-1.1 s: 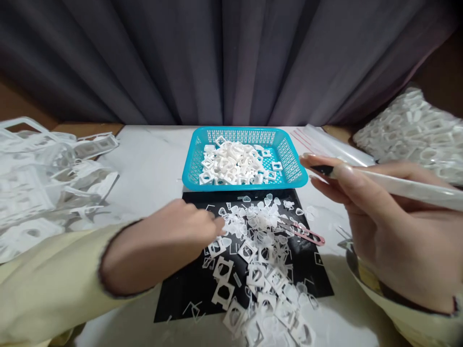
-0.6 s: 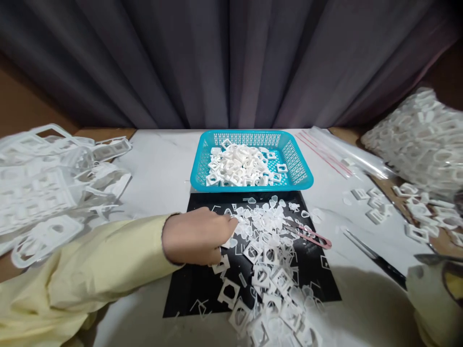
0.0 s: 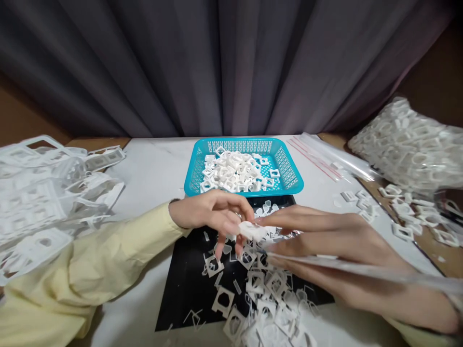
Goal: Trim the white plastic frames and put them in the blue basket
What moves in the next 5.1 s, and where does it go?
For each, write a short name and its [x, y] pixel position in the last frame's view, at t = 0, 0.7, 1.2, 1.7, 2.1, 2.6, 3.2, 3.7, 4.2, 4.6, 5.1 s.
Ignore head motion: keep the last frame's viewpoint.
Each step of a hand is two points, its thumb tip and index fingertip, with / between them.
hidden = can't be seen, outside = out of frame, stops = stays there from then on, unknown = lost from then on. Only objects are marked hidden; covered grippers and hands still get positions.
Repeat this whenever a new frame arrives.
craft knife with white wrapped handle: [369, 270] [338, 220] [342, 259] [336, 273] [341, 264] [324, 274] [302, 273] [303, 264] [329, 253] [314, 268] [327, 219]
white plastic frame: [251, 230] [254, 216] [249, 220] [248, 225] [246, 227] [248, 222] [250, 223] [252, 224] [250, 222] [253, 222] [251, 200]
left hand: [242, 234]/[255, 226] [256, 209]/[254, 211] [256, 203]/[255, 216] [251, 214]/[245, 218] [251, 213]/[249, 215] [254, 212]/[244, 214] [252, 211]/[253, 208] [253, 213]/[250, 214] [251, 213]/[255, 205] [255, 215]/[249, 214] [246, 192]/[252, 195]
right hand: [288, 267]/[276, 270] [272, 231]/[267, 235] [272, 240]/[256, 235] [277, 237]/[263, 232] [276, 235]/[263, 227] [274, 235]/[256, 235] [275, 235]/[256, 231] [280, 227]/[259, 227] [282, 232]/[271, 236] [279, 240]/[261, 236] [268, 219]/[278, 237]

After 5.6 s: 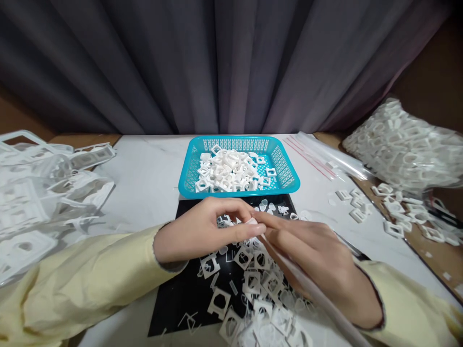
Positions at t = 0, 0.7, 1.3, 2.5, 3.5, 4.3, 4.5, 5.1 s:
craft knife with white wrapped handle: [311, 287] [326, 273] [308, 273] [318, 266] [287, 274] [274, 282] [322, 245] [383, 226]
white plastic frame: [252, 224] [242, 217] [246, 217] [242, 216] [243, 217] [242, 214] [241, 215] [242, 206]
left hand: [262, 226]/[254, 236] [250, 207]/[255, 226] [253, 210]/[254, 236] [247, 199]/[253, 229] [251, 205]/[249, 232] [250, 200]/[255, 225] [247, 199]/[256, 225] [245, 197]/[252, 221]
right hand: [280, 246]/[261, 243] [280, 242]/[272, 250] [276, 240]/[269, 247] [271, 235]/[267, 239] [276, 231]/[253, 230] [264, 236]/[258, 236] [284, 198]/[274, 202] [333, 204]/[329, 201]

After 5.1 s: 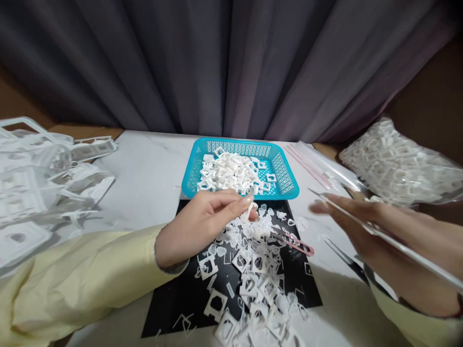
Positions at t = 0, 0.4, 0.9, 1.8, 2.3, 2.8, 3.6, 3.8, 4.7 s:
craft knife with white wrapped handle: [380, 234] [357, 254] [310, 275] [351, 265] [340, 275] [336, 276] [332, 276] [331, 276] [337, 276]
pink-handled thread snips: [293, 242] [293, 242] [295, 236] [345, 230] [325, 232] [321, 232] [316, 231] [316, 232] [321, 231]
white plastic frame: [250, 209] [256, 227] [262, 232] [294, 219] stops
left hand: [254, 201]/[257, 224] [262, 217]/[268, 244] [266, 223]/[273, 248] [294, 214]/[306, 218] [293, 215]/[304, 222] [292, 216]/[302, 225] [292, 218]/[298, 233] [292, 218]/[296, 235] [292, 216]/[302, 226]
right hand: [335, 212]/[332, 208] [338, 238]/[324, 215] [299, 254]/[287, 236] [325, 241]/[329, 223] [318, 250]/[334, 228] [315, 257]/[327, 230] [313, 263]/[320, 230] [314, 264]/[320, 231] [317, 264]/[327, 231]

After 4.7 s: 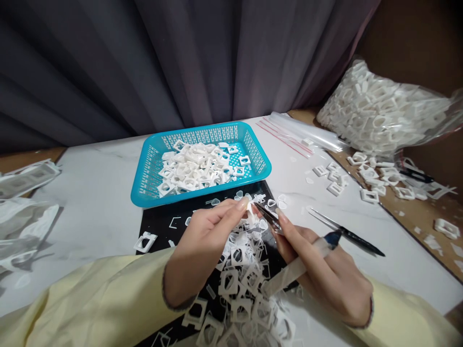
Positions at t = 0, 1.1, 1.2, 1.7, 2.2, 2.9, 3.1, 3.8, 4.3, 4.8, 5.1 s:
craft knife with white wrapped handle: [302, 264] [281, 241] [281, 242] [276, 273] [265, 245] [264, 248] [267, 248] [273, 223] [312, 242] [298, 260] [286, 268]
pink-handled thread snips: [271, 219] [268, 214] [265, 216] hidden hidden hidden hidden [259, 202] [265, 203] [244, 217] [234, 219]
white plastic frame: hidden [178, 276] [180, 270] [231, 236] [219, 213] [214, 221] [212, 221] [191, 220] [188, 223] [187, 228] [185, 228]
left hand: [247, 204]/[262, 213] [180, 286]/[185, 277] [182, 284]/[185, 274] [232, 261]/[225, 244] [222, 213]/[204, 234] [220, 207]/[233, 238] [220, 205]/[237, 233] [200, 200]/[221, 226] [200, 199]/[219, 230] [200, 206]/[219, 236] [202, 204]/[221, 235]
right hand: [286, 250]/[284, 215] [267, 227]/[276, 209] [264, 229]/[275, 209] [247, 250]/[240, 226] [242, 221]/[230, 206] [238, 224]/[224, 211] [238, 218]/[225, 204] [269, 209]/[268, 209] [267, 228]/[264, 190] [269, 222]/[257, 205] [271, 225]/[236, 193]

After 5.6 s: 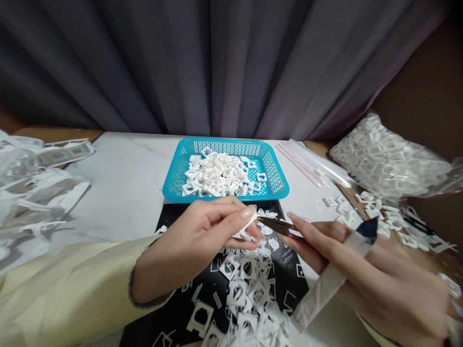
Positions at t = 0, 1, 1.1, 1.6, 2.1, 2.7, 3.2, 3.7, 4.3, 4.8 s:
craft knife with white wrapped handle: [335, 274] [354, 276] [338, 258] [296, 257] [366, 267] [336, 273] [337, 273] [346, 270] [340, 271] [341, 271]
pink-handled thread snips: [284, 228] [302, 223] [303, 220] [269, 233] [286, 231] [270, 239] stops
white plastic frame: [247, 227] [246, 226] [245, 225] [248, 222] [241, 214] [249, 219] stops
left hand: [258, 211]/[267, 241] [259, 209]/[266, 238] [257, 208]/[265, 236] [256, 207]/[267, 230] [247, 201]/[263, 219] [248, 212]/[261, 221] stops
right hand: [313, 248]/[293, 214] [326, 235]/[311, 198] [311, 230]/[303, 210] [274, 240]/[272, 236] [288, 244]/[290, 243] [270, 251]/[280, 261] [271, 252]/[276, 256] [274, 248]/[275, 245] [271, 253]/[271, 242] [272, 253]/[275, 249]

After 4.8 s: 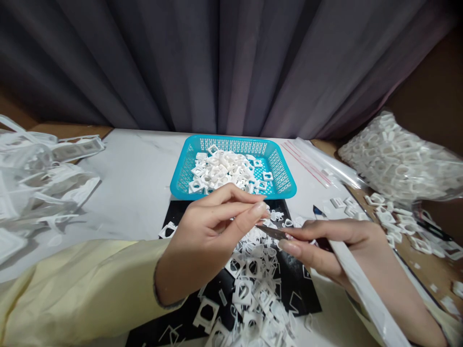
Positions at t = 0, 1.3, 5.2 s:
craft knife with white wrapped handle: [357, 275] [349, 277] [354, 290]
pink-handled thread snips: [281, 236] [278, 236] [292, 232]
left hand: [258, 209]/[272, 220] [260, 209]/[268, 213] [265, 212]/[269, 245]
right hand: [282, 253]/[284, 249] [280, 257]/[285, 263] [326, 256]/[303, 225]

